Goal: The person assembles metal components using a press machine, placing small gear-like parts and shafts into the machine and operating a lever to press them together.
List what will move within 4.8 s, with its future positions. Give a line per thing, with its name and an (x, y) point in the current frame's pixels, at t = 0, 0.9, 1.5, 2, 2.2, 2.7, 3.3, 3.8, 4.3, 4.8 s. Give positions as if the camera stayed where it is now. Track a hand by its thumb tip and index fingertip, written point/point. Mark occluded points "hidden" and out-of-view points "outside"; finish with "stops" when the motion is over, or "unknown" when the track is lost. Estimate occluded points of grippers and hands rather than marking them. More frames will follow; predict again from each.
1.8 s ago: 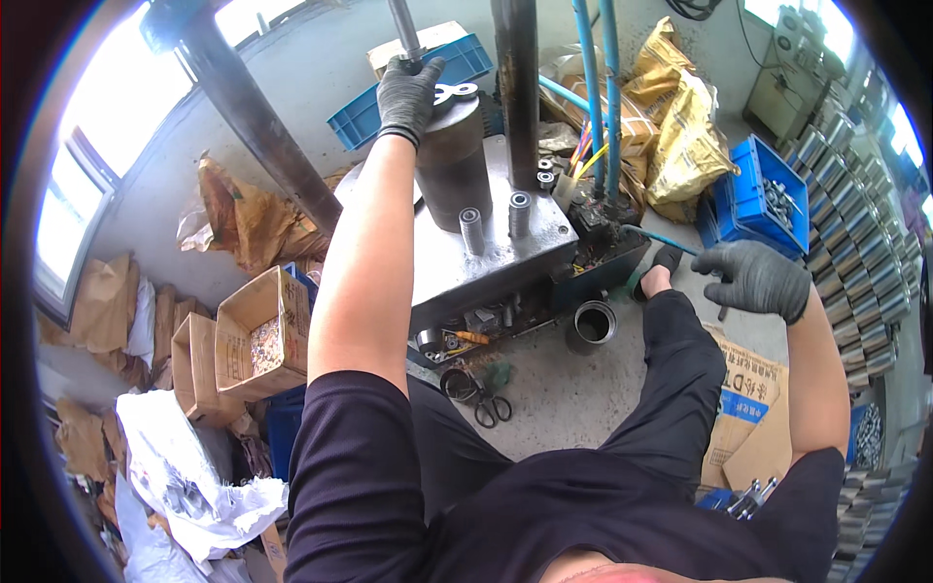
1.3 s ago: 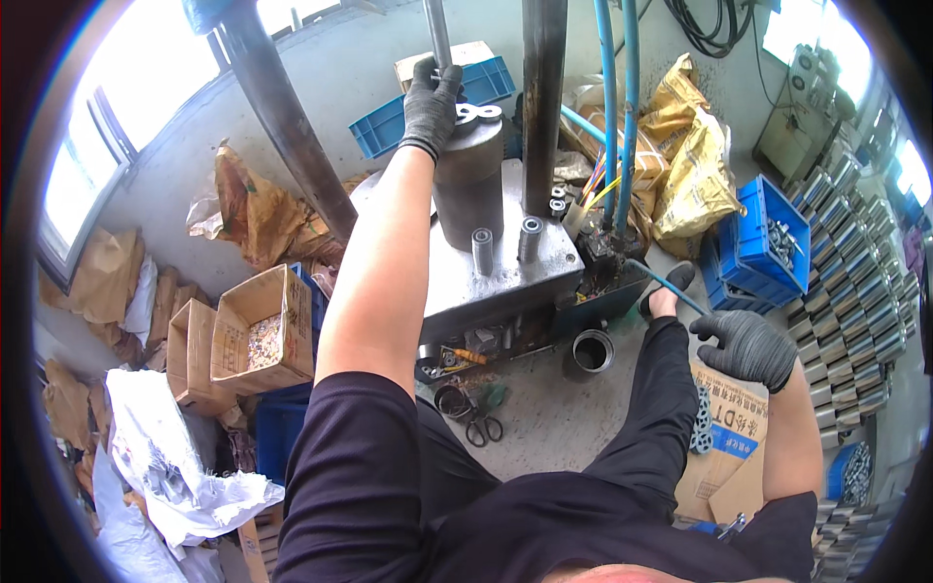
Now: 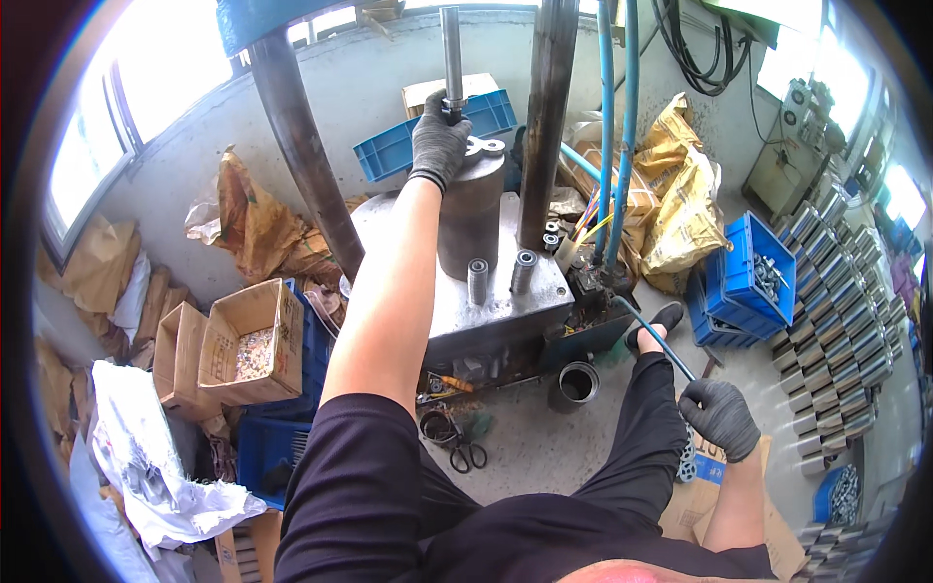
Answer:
blue press lever with steel ball knob: (662, 345) (663, 347) (665, 328) (676, 284) (662, 336) stops
long steel sleeve tube: (450, 55) (449, 59) (446, 63) (453, 66) (447, 70) (448, 70) (448, 79) (448, 83) stops
left hand: (465, 124)/(452, 96) (464, 124)/(447, 96) (459, 123)/(450, 105) (466, 119)/(459, 108) (437, 106)/(446, 103) (454, 105)/(459, 107) (454, 112)/(459, 111) stops
right hand: (685, 405)/(688, 400) (685, 406)/(689, 400) (696, 373)/(698, 358) (713, 242)/(709, 230) (693, 401)/(686, 387) (692, 386)/(689, 372) stops

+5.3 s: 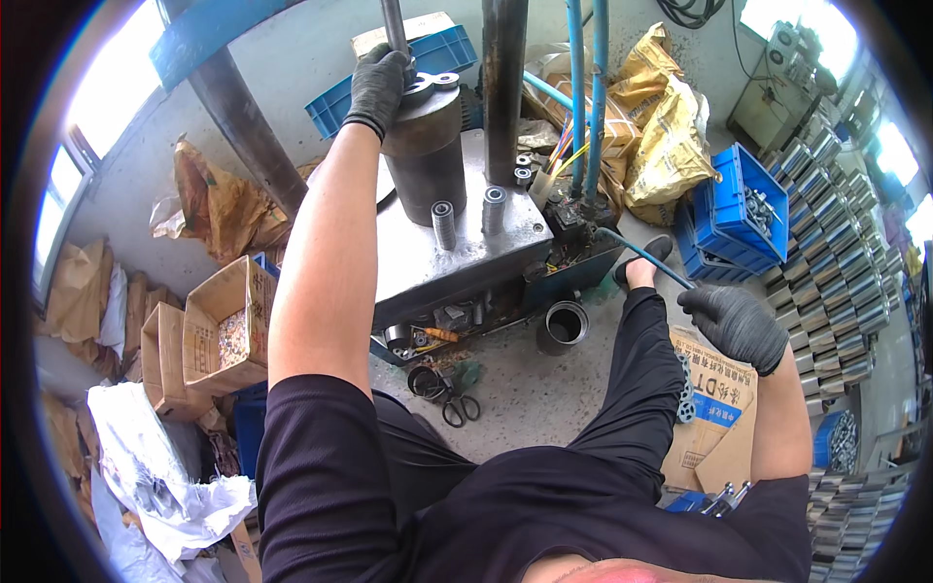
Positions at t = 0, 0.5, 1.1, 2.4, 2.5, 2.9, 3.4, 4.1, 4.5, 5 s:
blue press lever with steel ball knob: (656, 262) (657, 267) (670, 189) (679, 188) (664, 197) (694, 246) (685, 249) (693, 261) stops
right hand: (696, 317)/(686, 302) (698, 337)/(689, 324) (691, 99)/(700, 98) (703, 113)/(709, 113) (701, 138)/(706, 129) (741, 231)/(742, 225) (743, 215)/(747, 213) (527, 314)/(528, 300) (503, 341)/(506, 332) (487, 352)/(486, 338)

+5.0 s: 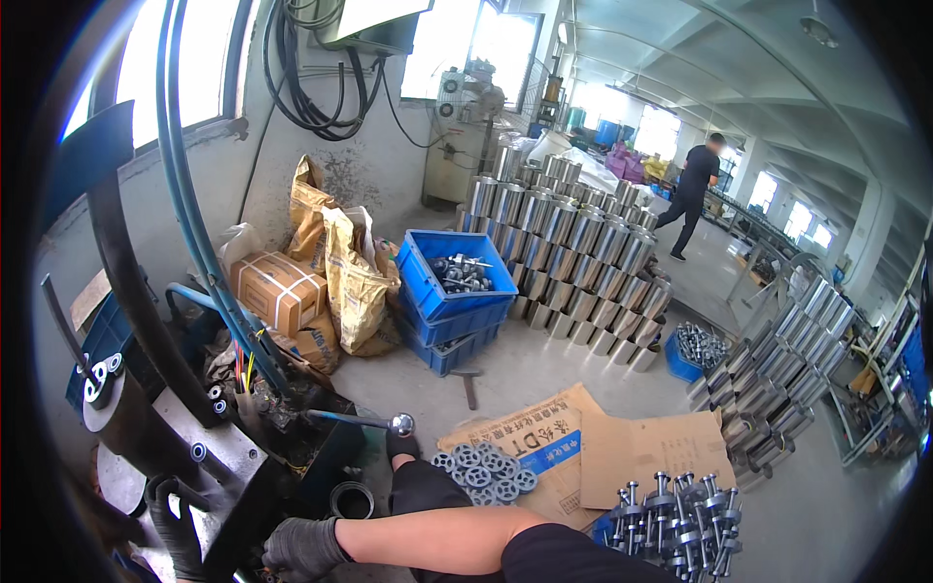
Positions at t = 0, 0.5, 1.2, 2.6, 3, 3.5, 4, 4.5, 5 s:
blue press lever with steel ball knob: (359, 420) (359, 420) (359, 420) (359, 420) (359, 420) (359, 420) (359, 420) (306, 384) (294, 365)
steel shaft with gear-like disc: (98, 379) (98, 379) (98, 379) (106, 370) (74, 374) (84, 365) (79, 359) (83, 352) (86, 346)
left hand: (180, 500)/(172, 488) (189, 506)/(184, 495) (223, 502)/(212, 475) (101, 354)/(94, 350) unknown
right hand: (289, 580)/(282, 568) (258, 545)/(237, 525) (264, 533)/(247, 510) (126, 359)/(124, 346) (123, 373)/(121, 346) (119, 374)/(119, 340) (295, 464)/(278, 451) (293, 318)/(296, 313) (263, 271)/(264, 261)

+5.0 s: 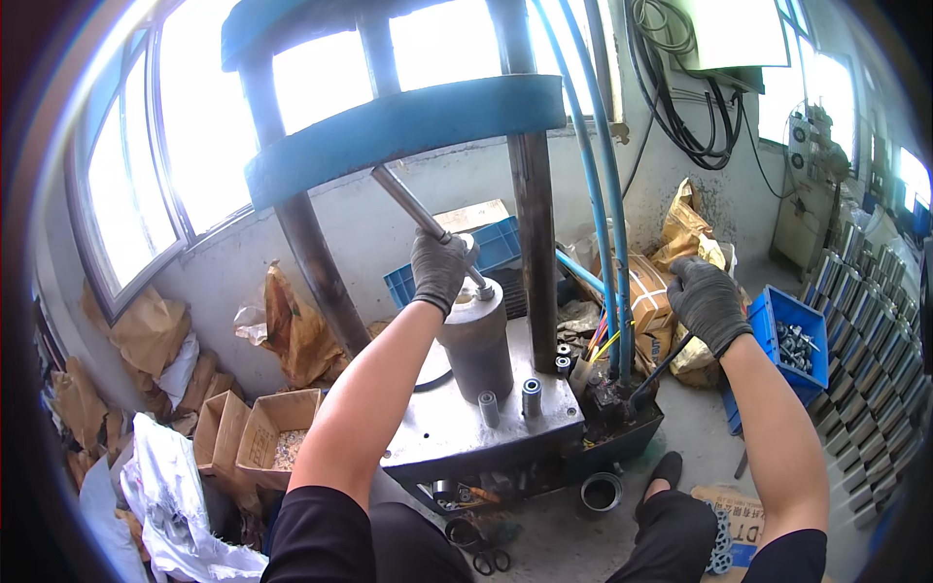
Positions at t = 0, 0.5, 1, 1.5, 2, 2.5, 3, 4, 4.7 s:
blue press lever with steel ball knob: (663, 364) (669, 376) (676, 414) (664, 424) (671, 439) (674, 379) (673, 443) (671, 436) (672, 434)
long steel sleeve tube: (408, 201) (447, 181) (476, 166) (463, 169) stops
steel shaft with gear-like disc: (462, 258) (475, 250) stops
left hand: (460, 238)/(449, 234) (483, 235)/(468, 227) (486, 225)/(480, 215) (481, 225)/(469, 217) (482, 225)/(475, 219) stops
right hand: (676, 279)/(676, 271) (689, 306)/(686, 291) (711, 408)/(706, 389) (691, 472)/(682, 454) (697, 495)/(693, 481) (701, 301)/(697, 274) (698, 508)/(692, 497) (698, 484)/(694, 466) (698, 490)/(692, 476)

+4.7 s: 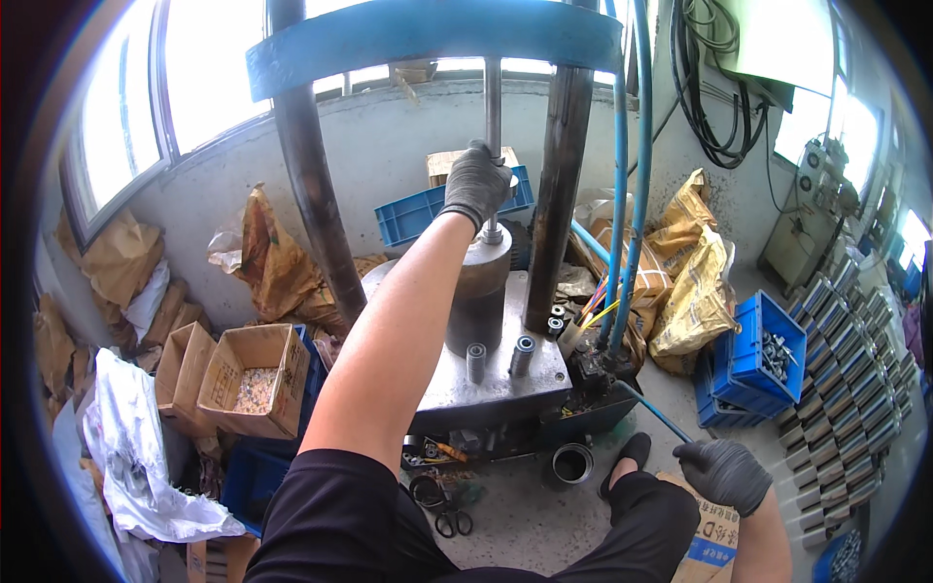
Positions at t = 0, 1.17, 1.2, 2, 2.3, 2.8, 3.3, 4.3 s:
blue press lever with steel ball knob: (659, 415) (673, 359) (674, 364) (683, 405) stops
long steel sleeve tube: (493, 105) (390, 332) (402, 339) (451, 363) stops
steel shaft with gear-like disc: (494, 192) (493, 369) (503, 394) (463, 409) (480, 449) (539, 471) (753, 552) hidden
left hand: (503, 167)/(495, 163) (502, 340)/(487, 315) (500, 369)/(484, 342) (449, 372)/(471, 386) (480, 408)/(494, 427) (552, 451)/(552, 441) (583, 449)/(590, 445) (575, 471)/(581, 467)
right hand: (684, 476)/(678, 462) (704, 294)/(705, 286) (705, 305)/(706, 297) (529, 507)/(528, 494) (537, 477)/(541, 466) (569, 450)/(539, 461) (772, 546)/(768, 524) unknown

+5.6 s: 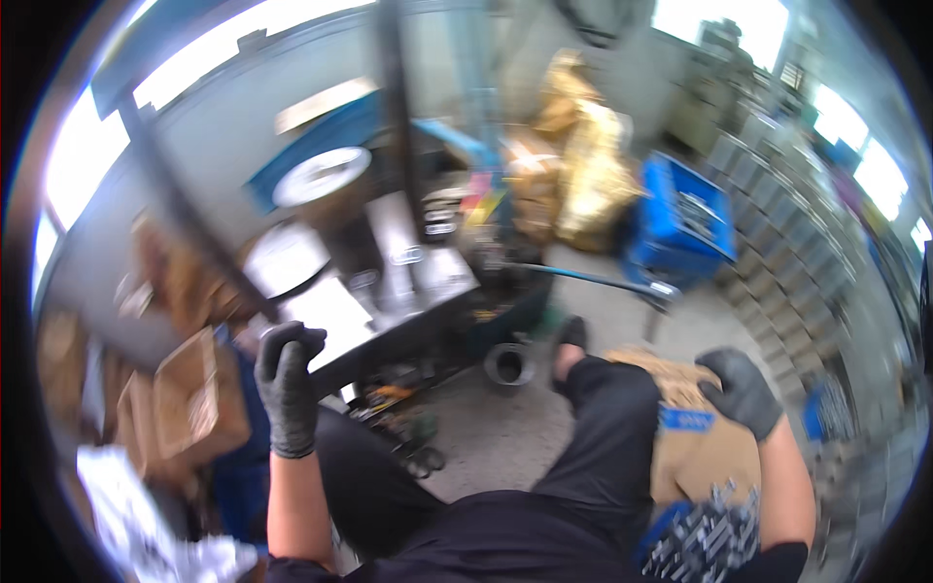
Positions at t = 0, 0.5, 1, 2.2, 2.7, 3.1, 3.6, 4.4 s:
slim stepped steel shaft: hidden (360, 524) (368, 523) hidden (226, 341) (401, 337) (411, 342) (434, 345)
small steel bearing ring: hidden hidden hidden hidden hidden (428, 230) (430, 242) (430, 301)
left hand: (294, 344)/(300, 327) (320, 550)/(320, 548) (381, 553)/(381, 553) (288, 519)/(291, 512) (239, 344)/(236, 322) (393, 350)/(410, 346) (401, 351)/(416, 349) (421, 364)/(432, 364)
right hand: (703, 388)/(700, 366) (546, 357)/(535, 354) (555, 341)/(544, 335) (558, 355)/(547, 342) (497, 342)/(486, 323) (433, 283)/(426, 252) (424, 272)/(415, 257) (438, 304)/(434, 298)

